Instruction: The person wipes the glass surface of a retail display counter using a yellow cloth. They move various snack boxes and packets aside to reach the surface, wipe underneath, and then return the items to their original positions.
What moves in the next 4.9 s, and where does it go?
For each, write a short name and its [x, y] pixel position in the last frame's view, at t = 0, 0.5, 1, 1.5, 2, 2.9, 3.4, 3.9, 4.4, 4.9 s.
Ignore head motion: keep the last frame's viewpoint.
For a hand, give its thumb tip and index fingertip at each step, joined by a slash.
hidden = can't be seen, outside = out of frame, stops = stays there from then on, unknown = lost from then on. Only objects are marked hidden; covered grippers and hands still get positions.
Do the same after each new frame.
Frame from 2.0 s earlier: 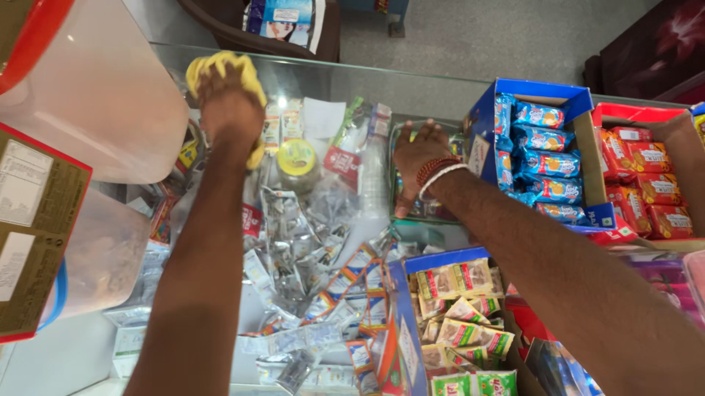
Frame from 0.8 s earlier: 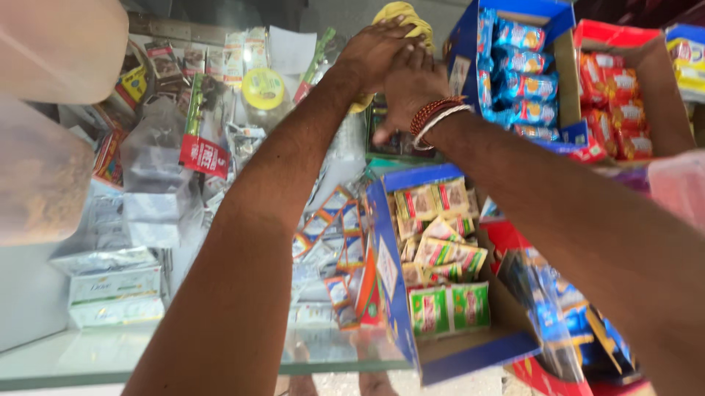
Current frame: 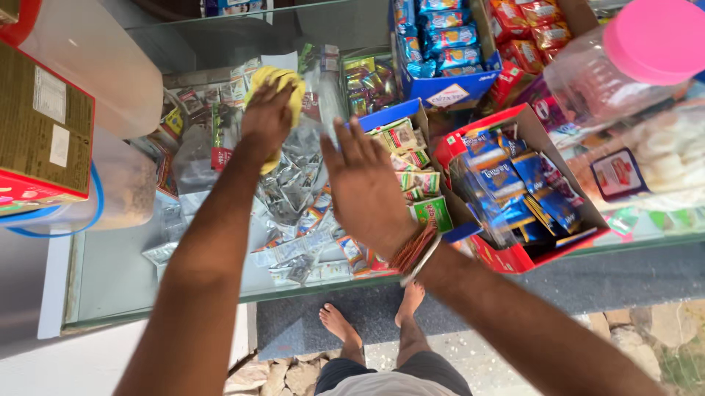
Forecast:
yellow cloth: [275, 97] [258, 186] [260, 184] [162, 194] [204, 255] [166, 240] [193, 202] [138, 281] [261, 251] [196, 157]
blue cardboard box of sachets: [410, 171] [397, 187] [389, 188] [363, 212] stops
left hand: [292, 109]/[298, 84] [261, 203]/[269, 174] [262, 201]/[265, 172] [185, 200]/[167, 173] [218, 265]/[206, 240] [187, 250]/[164, 222] [210, 215]/[197, 187] [165, 300]/[152, 270] [267, 278]/[267, 244] [198, 178]/[197, 146]
right hand: [344, 178]/[332, 134] [340, 193]/[333, 157] [335, 188]/[325, 149] [277, 288]/[274, 229] [282, 285]/[284, 227] [283, 283]/[285, 225] [286, 279]/[286, 222] [286, 279]/[284, 225] [281, 237]/[272, 202] [296, 235]/[271, 205]

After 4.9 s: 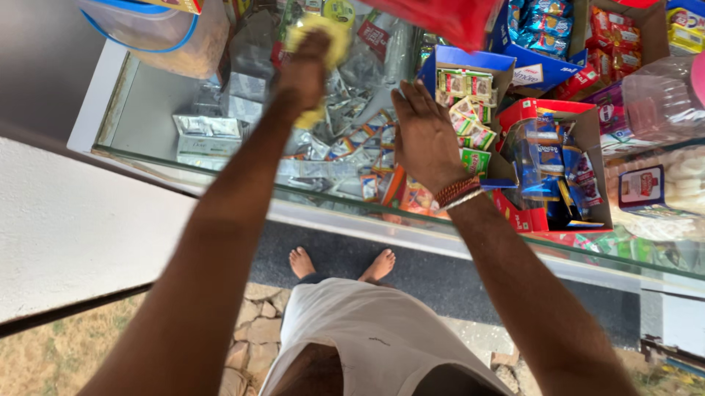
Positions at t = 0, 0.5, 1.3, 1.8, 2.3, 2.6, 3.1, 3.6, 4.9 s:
yellow cloth: [319, 46] [318, 103] [304, 129] [354, 21] [343, 70] [340, 22] [405, 85] [429, 91] [388, 91]
blue cardboard box of sachets: [468, 116] [470, 124] [555, 20] [611, 8] [598, 39] stops
left hand: [311, 65]/[326, 37] [321, 126]/[329, 97] [326, 68]/[320, 46] [366, 58]/[371, 36] [336, 92]/[351, 61] [340, 40]/[347, 8] [393, 103]/[412, 80] [421, 102]/[438, 75] [372, 110]/[389, 80]
right hand: [402, 129]/[398, 93] [413, 135]/[451, 102] [500, 85]/[521, 73] [592, 31]/[620, 18] [460, 85]/[484, 51] [427, 163]/[451, 117] [439, 161]/[456, 119] stops

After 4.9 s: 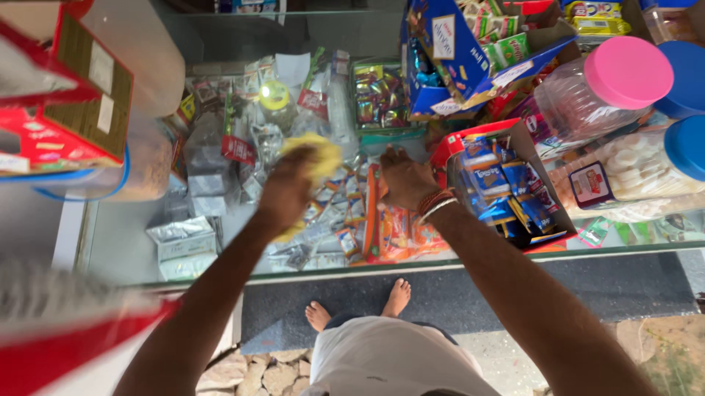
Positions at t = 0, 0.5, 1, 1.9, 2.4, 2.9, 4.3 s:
yellow cloth: [312, 160] [282, 52] [390, 115] [290, 203] [351, 239] [369, 208] [189, 226]
left hand: [304, 181]/[308, 150] [292, 60]/[283, 35] [387, 130]/[401, 110] [305, 211]/[298, 175] [345, 187]/[351, 173] [358, 188]/[373, 185] [189, 233]/[189, 206]
right hand: [383, 207]/[385, 156] [386, 207]/[386, 155] [384, 207]/[386, 158] [306, 150]/[311, 123] [359, 160]/[358, 137] [387, 171]/[381, 159] [351, 194]/[347, 177]

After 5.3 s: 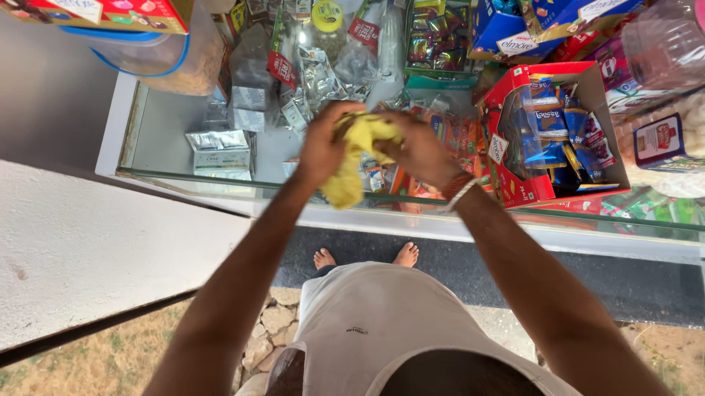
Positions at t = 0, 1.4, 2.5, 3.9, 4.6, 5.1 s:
yellow cloth: [356, 152] [342, 160] [306, 132] [323, 177] [318, 177] [357, 188]
left hand: [348, 135]/[363, 109] [320, 176]/[330, 154] [284, 158]/[289, 133] [315, 183]/[319, 179] [309, 180]/[311, 174] [335, 201]/[346, 189]
right hand: [379, 143]/[377, 120] [362, 176]/[350, 164] [329, 112]/[323, 97] [343, 174]/[332, 168] [342, 167]/[333, 163] [372, 182]/[363, 176]

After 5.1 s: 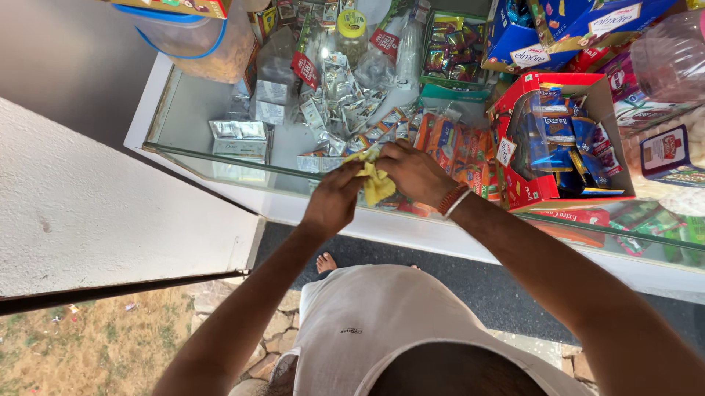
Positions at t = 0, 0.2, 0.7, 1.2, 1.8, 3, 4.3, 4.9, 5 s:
yellow cloth: [372, 178] [369, 182] [370, 183] [313, 125] [389, 87] [393, 35] [398, 105] [454, 156] [462, 177]
left hand: [351, 190]/[362, 178] [344, 185]/[355, 176] [349, 189]/[360, 180] [306, 146]/[304, 122] [388, 123]/[372, 87] [372, 84]/[370, 54] [375, 140]/[375, 108] [426, 199]/[440, 173] [424, 205]/[449, 188]
right hand: [387, 175]/[379, 167] [383, 175]/[374, 169] [388, 186]/[377, 171] [336, 124]/[329, 106] [391, 102]/[384, 80] [392, 41]/[399, 25] [423, 98]/[422, 90] [451, 166]/[462, 155] [457, 190]/[471, 179]

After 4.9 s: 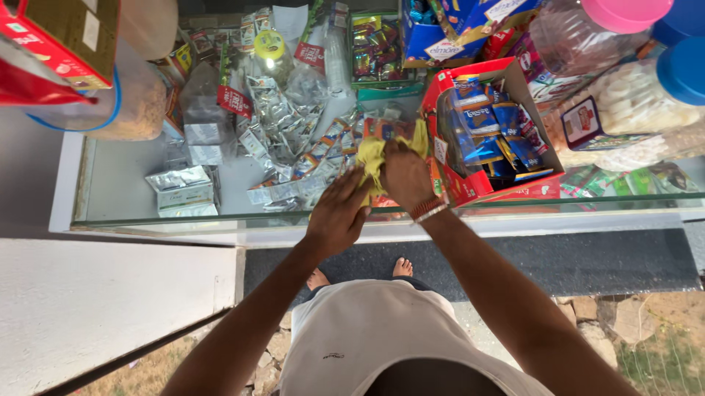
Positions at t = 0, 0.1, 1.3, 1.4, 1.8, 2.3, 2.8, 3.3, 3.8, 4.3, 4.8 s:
yellow cloth: [380, 157] [393, 177] [520, 216] [532, 223] [553, 193] [531, 171] [476, 103] [459, 134] [452, 118] [457, 110] [451, 103]
red cardboard box of blue packets: [490, 132] [490, 132] [490, 132] [490, 132] [489, 126] [453, 128] [432, 130] [431, 130] [432, 128] stops
left hand: [362, 209]/[368, 180] [362, 215]/[380, 193] [486, 206]/[496, 198] [491, 195]/[498, 178] [483, 201]/[479, 163] [424, 164]/[391, 141] [400, 151]/[395, 141] [399, 146]/[375, 112] [455, 203]/[448, 160] [453, 209]/[448, 152] [449, 207]/[450, 148]
right hand: [383, 166]/[390, 152] [395, 187]/[404, 174] [514, 214]/[547, 194] [544, 207]/[568, 195] [566, 170]/[579, 167] [539, 149]/[541, 134] [480, 105]/[488, 77] [452, 125]/[453, 102] [456, 138]/[442, 107] [468, 119]/[454, 90] [461, 117]/[441, 95]

